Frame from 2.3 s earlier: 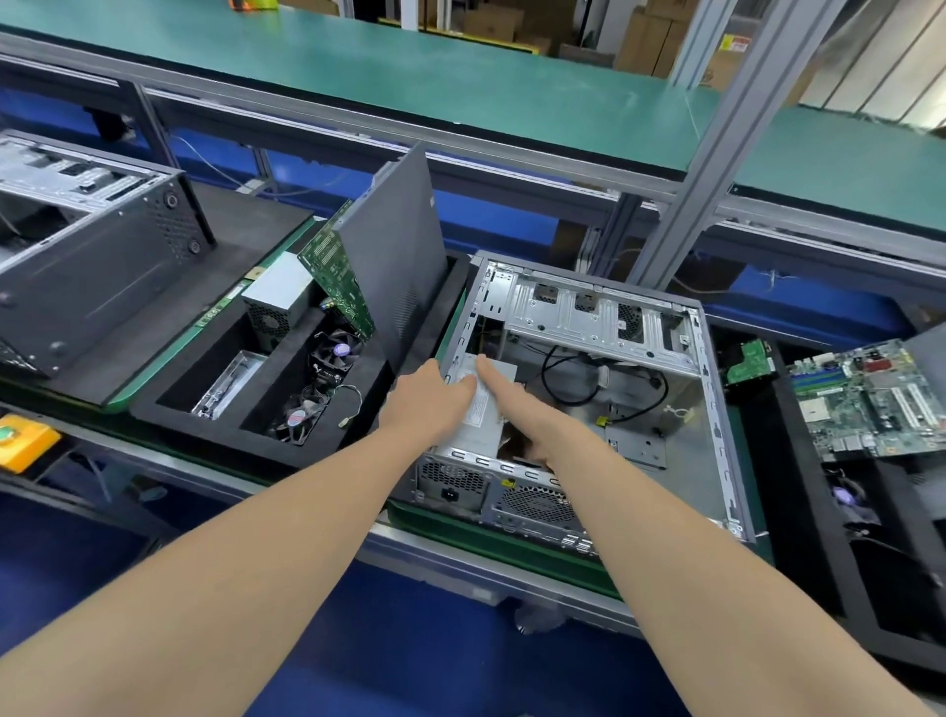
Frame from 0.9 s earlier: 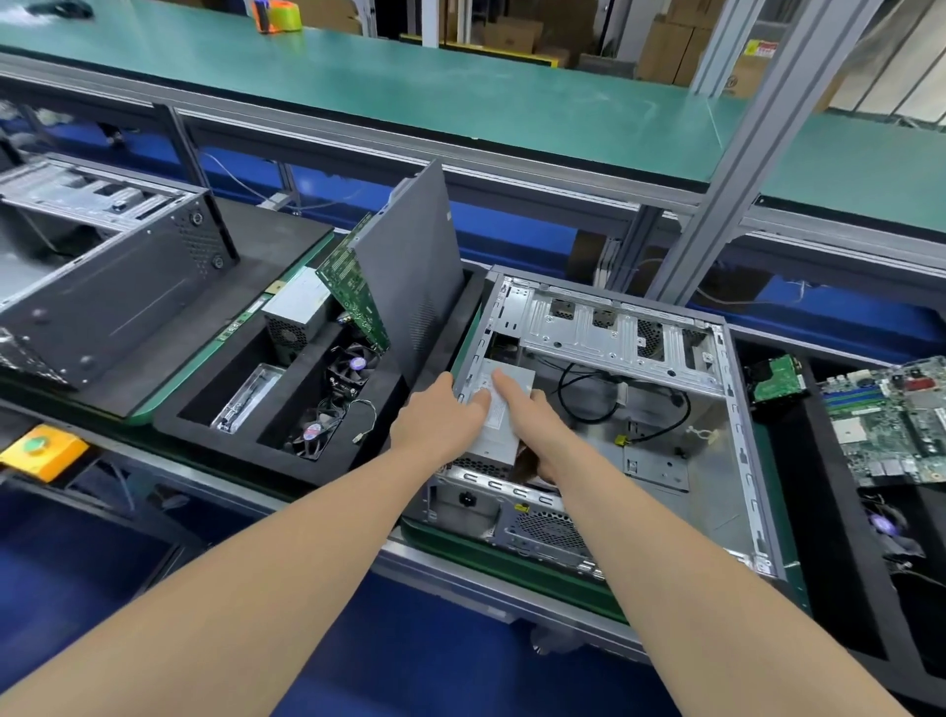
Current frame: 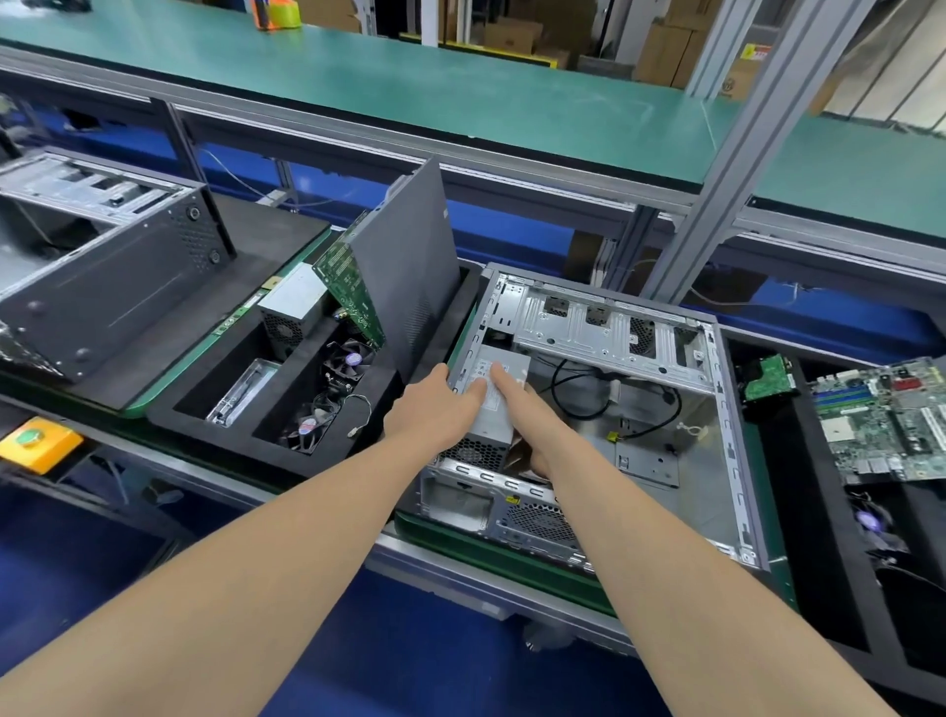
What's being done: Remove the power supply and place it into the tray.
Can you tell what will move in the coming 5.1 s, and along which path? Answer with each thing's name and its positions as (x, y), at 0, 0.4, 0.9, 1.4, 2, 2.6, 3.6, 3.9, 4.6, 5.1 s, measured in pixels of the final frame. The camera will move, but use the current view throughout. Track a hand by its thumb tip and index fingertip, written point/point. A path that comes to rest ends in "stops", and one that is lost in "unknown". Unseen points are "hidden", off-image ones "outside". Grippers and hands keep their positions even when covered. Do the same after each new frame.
gray metal power supply with cables: (489, 408) (487, 409) (489, 412) (497, 415) (544, 421) (564, 421) (670, 452) (670, 455) (668, 389) (812, 361)
left hand: (483, 379)/(453, 381) (487, 372)/(452, 390) (483, 374)/(445, 388) (488, 374)/(446, 386) (515, 391)/(440, 382) (460, 408)/(450, 366) (575, 395)/(573, 384) (630, 368)/(616, 399) (722, 259)/(746, 238) (938, 253)/outside
right hand: (491, 356)/(516, 383) (490, 366)/(524, 366) (492, 452)/(485, 357) (520, 466)/(492, 364) (516, 398)/(541, 365) (569, 434)/(567, 357) (702, 476)/(652, 389) (678, 468)/(640, 381) (655, 365)/(685, 270) (791, 323)/(840, 280)

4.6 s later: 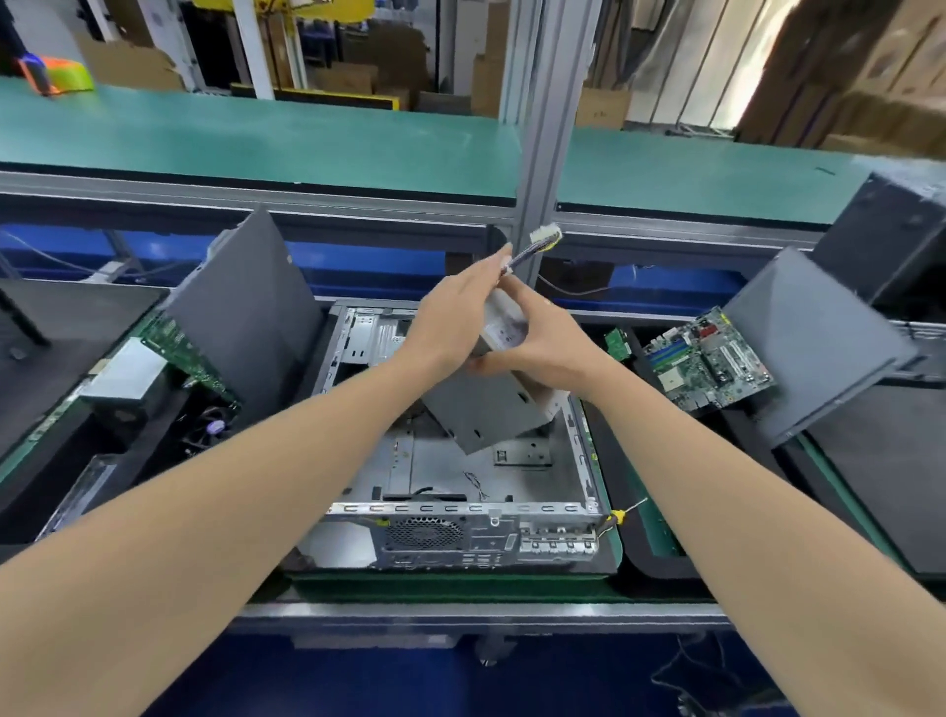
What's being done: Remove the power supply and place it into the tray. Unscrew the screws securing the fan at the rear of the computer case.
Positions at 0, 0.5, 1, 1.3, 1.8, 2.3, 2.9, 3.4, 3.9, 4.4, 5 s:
gray metal power supply with cables: (492, 381) (590, 333) (674, 346) (664, 373) (635, 404) (619, 418) (629, 403) stops
yellow and black screwdriver: (616, 517) (616, 517) (616, 517) (616, 517) (616, 517) (616, 517) (616, 517) (616, 517) (597, 547) hidden hidden
left hand: (495, 264)/(514, 243) (631, 233)/(654, 224) (728, 265)/(655, 261) (730, 291)/(669, 314) (675, 332)/(650, 348) (639, 347)/(611, 366) (627, 384)/(636, 393) (655, 455)/(639, 456) (639, 479)/(654, 492) (659, 428)/(671, 441) (536, 410)/(545, 401)
right hand: (473, 363)/(482, 276) (559, 305)/(592, 263) (653, 307)/(690, 284) (646, 339)/(676, 341) (622, 366)/(639, 362) (607, 378)/(632, 367) (625, 395)/(652, 379) (641, 464)/(649, 469) (612, 508)/(625, 503) (642, 431)/(633, 428) (546, 390)/(528, 393)

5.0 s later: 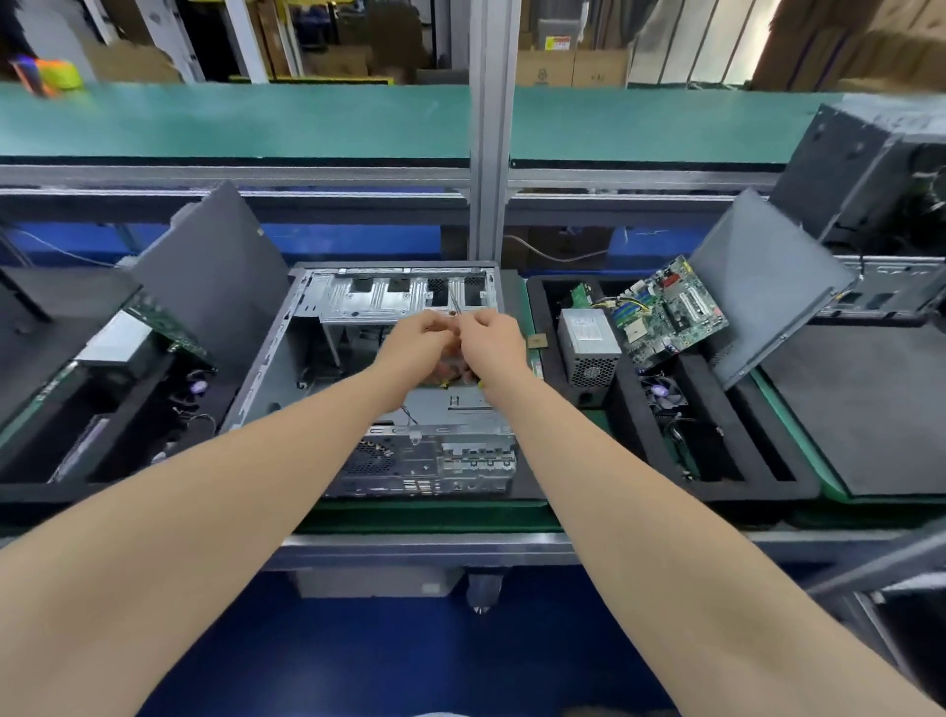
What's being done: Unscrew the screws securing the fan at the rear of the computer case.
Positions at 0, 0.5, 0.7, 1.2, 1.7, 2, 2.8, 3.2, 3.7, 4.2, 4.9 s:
yellow and black screwdriver: hidden (388, 416) (388, 436) (389, 487) (385, 516) (385, 516) (393, 491) (382, 514) (384, 483) (384, 511) (389, 476)
left hand: (453, 342)/(462, 334) (370, 425)/(388, 412) (372, 456)/(392, 428) (391, 447)/(396, 420) (384, 447)/(397, 415) stops
right hand: (467, 325)/(452, 330) (396, 392)/(376, 400) (393, 410)/(383, 397) (400, 464)/(388, 443) (391, 501)/(383, 461) (392, 499)/(382, 458) (402, 491)/(393, 442) (377, 484)/(356, 472) (391, 473)/(385, 479) (390, 481)/(362, 488) (389, 486)/(400, 473)

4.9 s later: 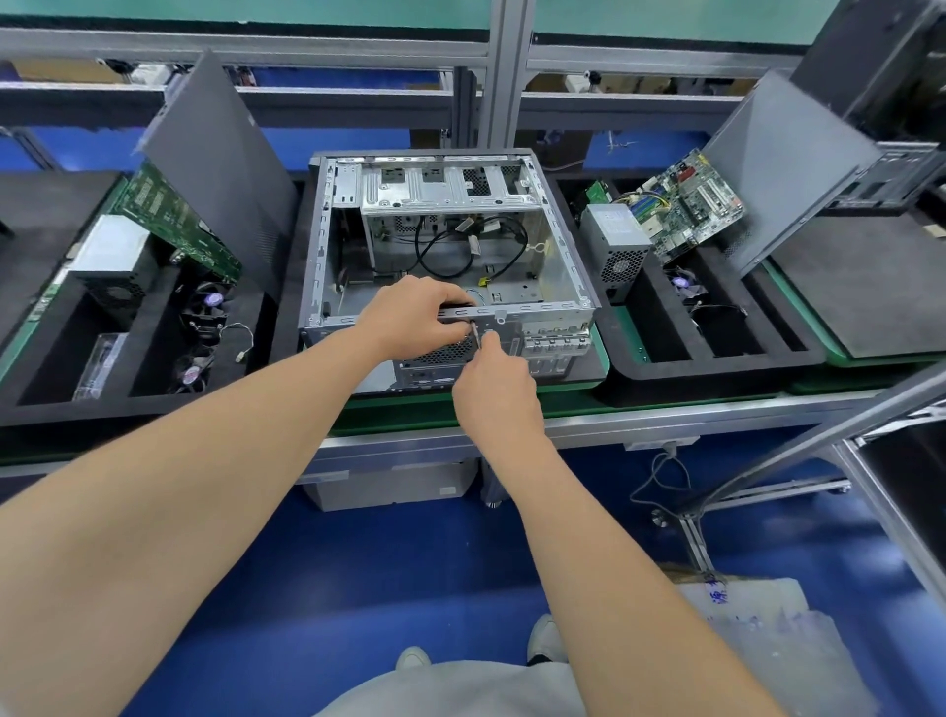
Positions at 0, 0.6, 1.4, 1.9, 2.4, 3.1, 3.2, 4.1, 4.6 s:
yellow and black screwdriver: (482, 355) (510, 371) (482, 352) (483, 381) (482, 349) (494, 382) (489, 379) (493, 383) (483, 351)
left hand: (466, 324)/(474, 305) (487, 332)/(477, 302) (477, 313)/(476, 305) (476, 309)/(476, 303) (477, 311)/(476, 304) (463, 301)/(474, 305) (462, 300)/(474, 304) (477, 308)/(479, 305) (459, 301)/(478, 307)
right hand: (482, 364)/(485, 354) (482, 351)/(473, 350) (484, 348)/(483, 345) (472, 356)/(451, 344) (485, 369)/(489, 346) (476, 352)/(455, 341) (474, 354)/(453, 346) (477, 351)/(454, 350) (489, 354)/(481, 364)

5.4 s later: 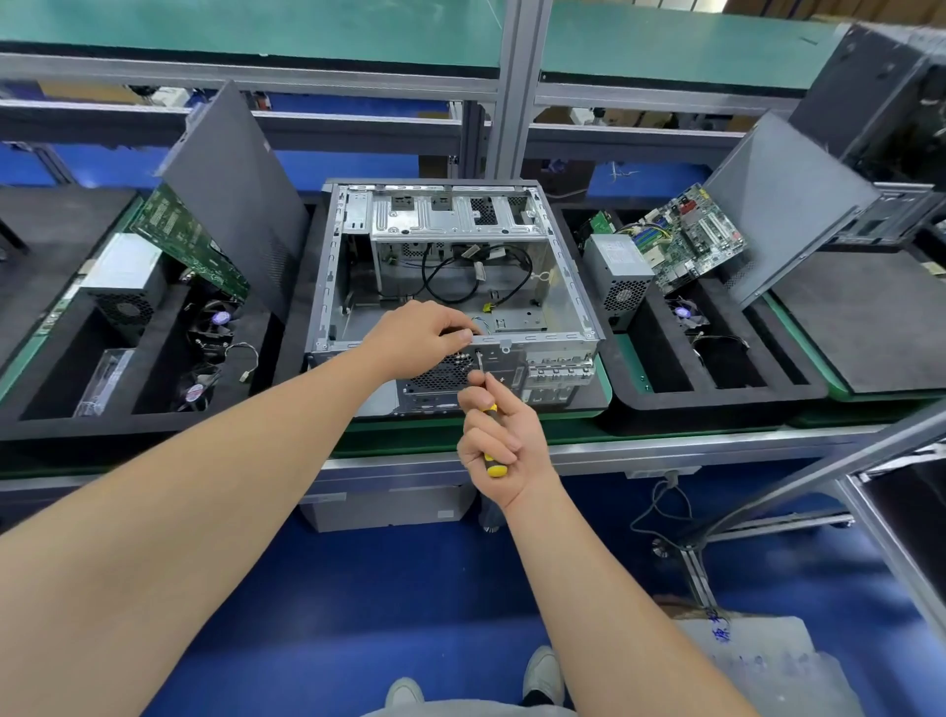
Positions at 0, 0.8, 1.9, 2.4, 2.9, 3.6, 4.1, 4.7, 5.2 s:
yellow and black screwdriver: (489, 415) (494, 416) (495, 417) (487, 419) (491, 419) (485, 423) (487, 422) (493, 413) (491, 384)
left hand: (465, 328)/(480, 332) (466, 328)/(480, 331) (467, 328)/(478, 332) (466, 327)/(478, 331) (466, 328)/(479, 331) (466, 328)/(479, 330) (467, 330)/(481, 325) (466, 348)/(480, 333) (471, 357)/(480, 332)
right hand: (479, 383)/(468, 384) (485, 389)/(462, 394) (487, 388)/(462, 389) (483, 394)/(467, 398) (492, 394)/(462, 408) (476, 394)/(454, 395) (479, 390)/(471, 398) (480, 390)/(465, 381) (497, 392)/(495, 394)

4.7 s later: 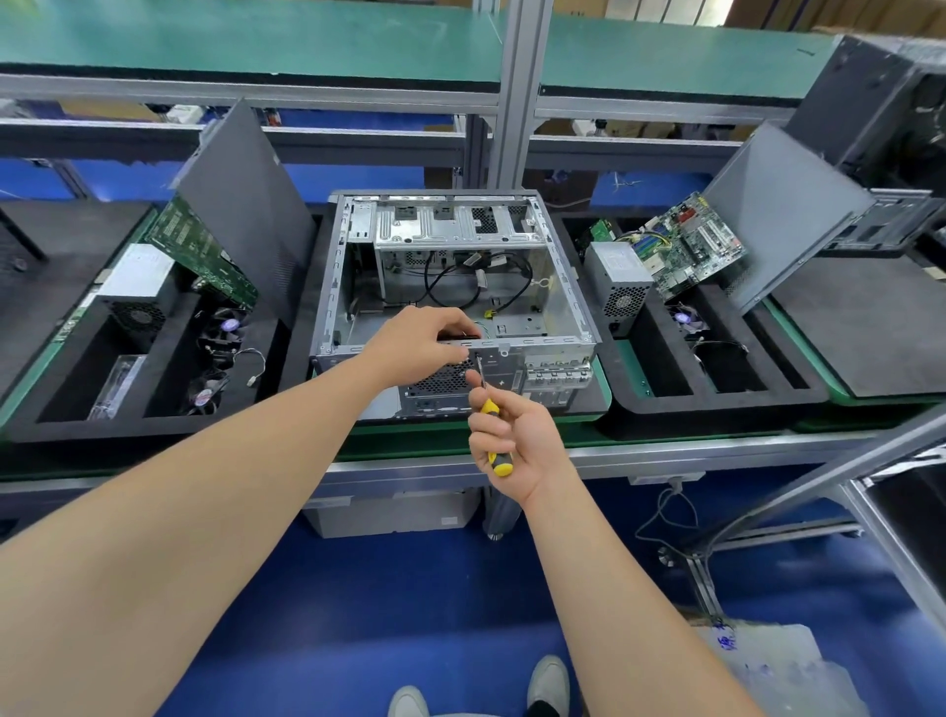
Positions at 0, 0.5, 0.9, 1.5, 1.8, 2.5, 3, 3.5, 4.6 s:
yellow and black screwdriver: (491, 414) (490, 387) (497, 416) (493, 418) (492, 427) (558, 426) (689, 393) (681, 373) (581, 301)
left hand: (465, 351)/(479, 337) (471, 360)/(479, 336) (461, 357)/(478, 335) (481, 359)/(492, 370) (485, 359)/(492, 359) (563, 349)/(573, 354) (686, 335)/(687, 338) (652, 355)/(652, 355) (556, 254)/(578, 243)
right hand: (479, 391)/(464, 382) (495, 394)/(494, 397) (484, 387)/(464, 386) (482, 386)/(469, 397) (488, 390)/(473, 412) (562, 390)/(545, 411) (692, 369)/(668, 379) (679, 354)/(661, 357) (583, 245)/(565, 261)

